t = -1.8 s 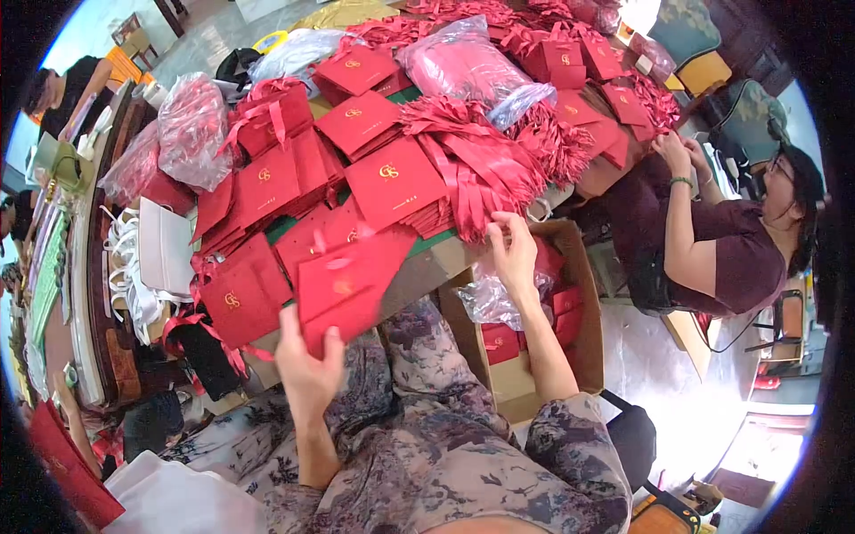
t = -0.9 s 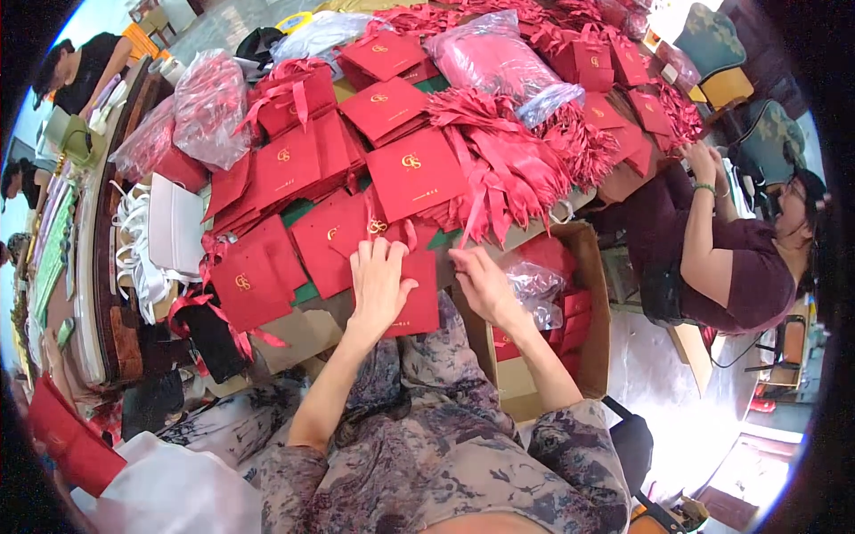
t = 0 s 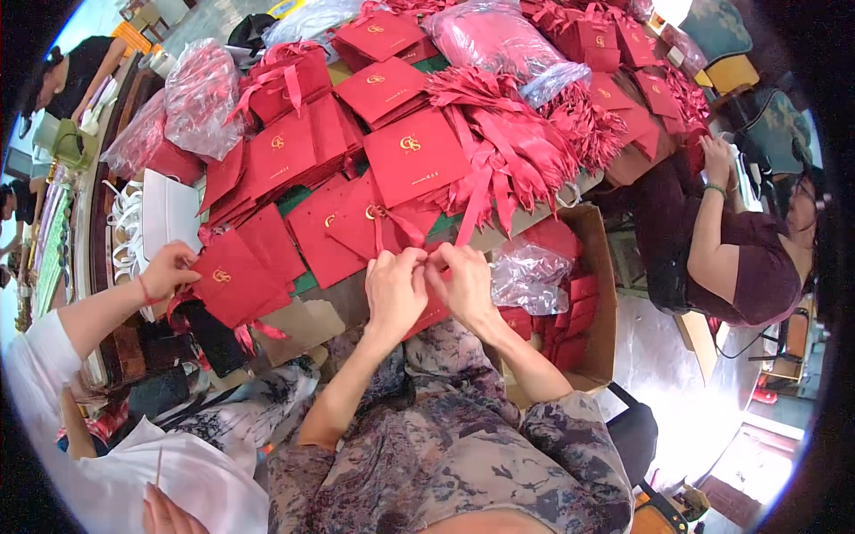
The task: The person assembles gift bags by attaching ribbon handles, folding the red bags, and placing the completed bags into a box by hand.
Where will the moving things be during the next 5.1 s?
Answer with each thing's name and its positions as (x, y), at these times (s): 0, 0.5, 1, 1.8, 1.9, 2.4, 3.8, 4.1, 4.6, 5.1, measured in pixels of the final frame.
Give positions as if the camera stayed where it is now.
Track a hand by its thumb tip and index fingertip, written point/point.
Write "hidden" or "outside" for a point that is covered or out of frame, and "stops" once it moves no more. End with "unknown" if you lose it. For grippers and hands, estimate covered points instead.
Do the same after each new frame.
red satin ribbon handle: (466, 224) (436, 251) (440, 250) (456, 238) (456, 237) (458, 253) (431, 263) (431, 260) (413, 271) (405, 274)
left hand: (417, 270)/(418, 260) (427, 268)/(420, 258) (440, 279)/(440, 274) (423, 270)/(421, 257) (421, 279)/(415, 259) (407, 290)/(391, 278) (390, 289)/(391, 285) (389, 286)/(386, 280) (392, 289)/(390, 282) (401, 287)/(395, 279)
right hand: (433, 271)/(436, 264) (441, 273)/(438, 256) (442, 262)/(440, 254) (473, 188)/(478, 188) (484, 180)/(497, 184) (474, 237)/(472, 232) (410, 291)/(418, 287) (405, 289)/(414, 284) (408, 287)/(412, 280) (420, 284)/(419, 267)

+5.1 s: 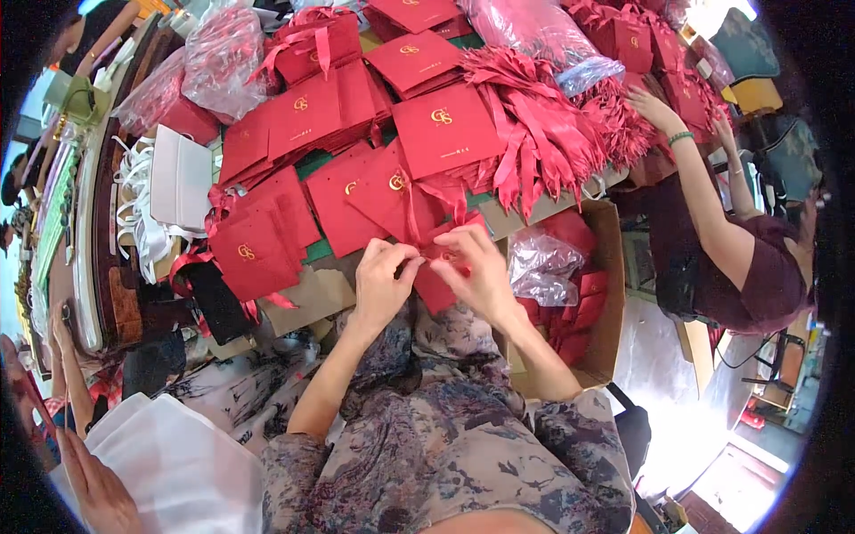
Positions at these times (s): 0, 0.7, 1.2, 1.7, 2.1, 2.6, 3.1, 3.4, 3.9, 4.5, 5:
red gift bag with gold logo: (444, 271) (445, 276) (455, 273) (453, 268) (452, 265) (464, 303) (433, 37) outside outside stops
red satin ribbon handle: (430, 247) (445, 270) (454, 267) (443, 262) (447, 219) (459, 217) outside outside outside stops
red gift bag with gold logo: (399, 194) (399, 194) (399, 194) (399, 194) (399, 194) (399, 194) (399, 194) (399, 194) (399, 194) (399, 194) (415, 203)
red satin ribbon handle: hidden hidden hidden hidden hidden hidden hidden hidden (529, 157) (495, 186) (490, 198)
left hand: (419, 262)/(414, 253) (423, 252)/(417, 248) (430, 234)/(423, 234) (439, 230)/(432, 227) (432, 264)/(414, 228) (440, 297)/(433, 261) (392, 40)/(377, 9) outside (453, 41)/(445, 27) (456, 253)/(461, 235) (403, 190)/(381, 169)
right hand: (440, 261)/(441, 242) (428, 240)/(432, 236) (484, 200)/(490, 199) (447, 220)/(443, 212) (463, 198)/(456, 199) (466, 192)/(465, 184) (535, 165)/(540, 158) (546, 166)/(557, 165) (529, 180)/(534, 182) (484, 247)/(497, 227) (466, 261)/(463, 249)

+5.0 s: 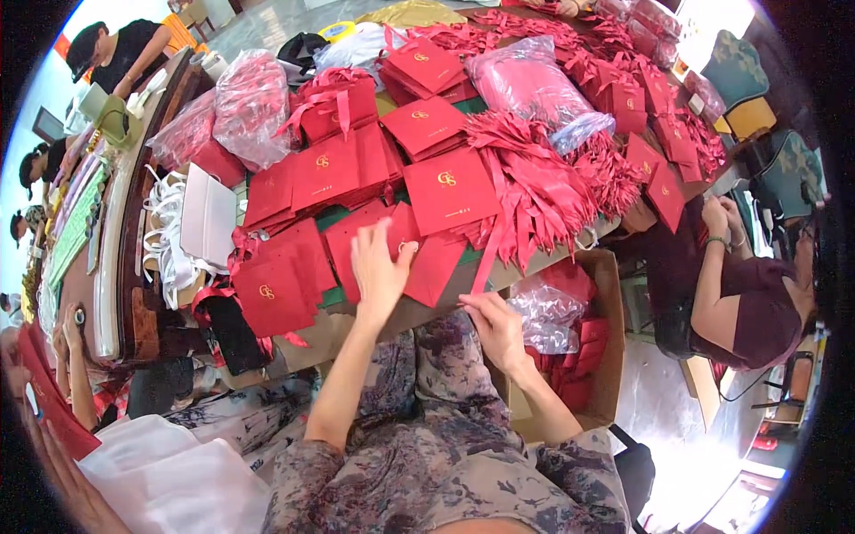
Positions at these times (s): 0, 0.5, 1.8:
red gift bag with gold logo: (422, 258) (435, 310) (458, 337)
red satin ribbon handle: (489, 254) (492, 270) (475, 321)
left hand: (412, 246)/(392, 226) (422, 295)/(417, 272) (456, 311)/(453, 307)
right hand: (467, 310)/(465, 299) (455, 299)/(457, 290) (465, 291)/(464, 283)

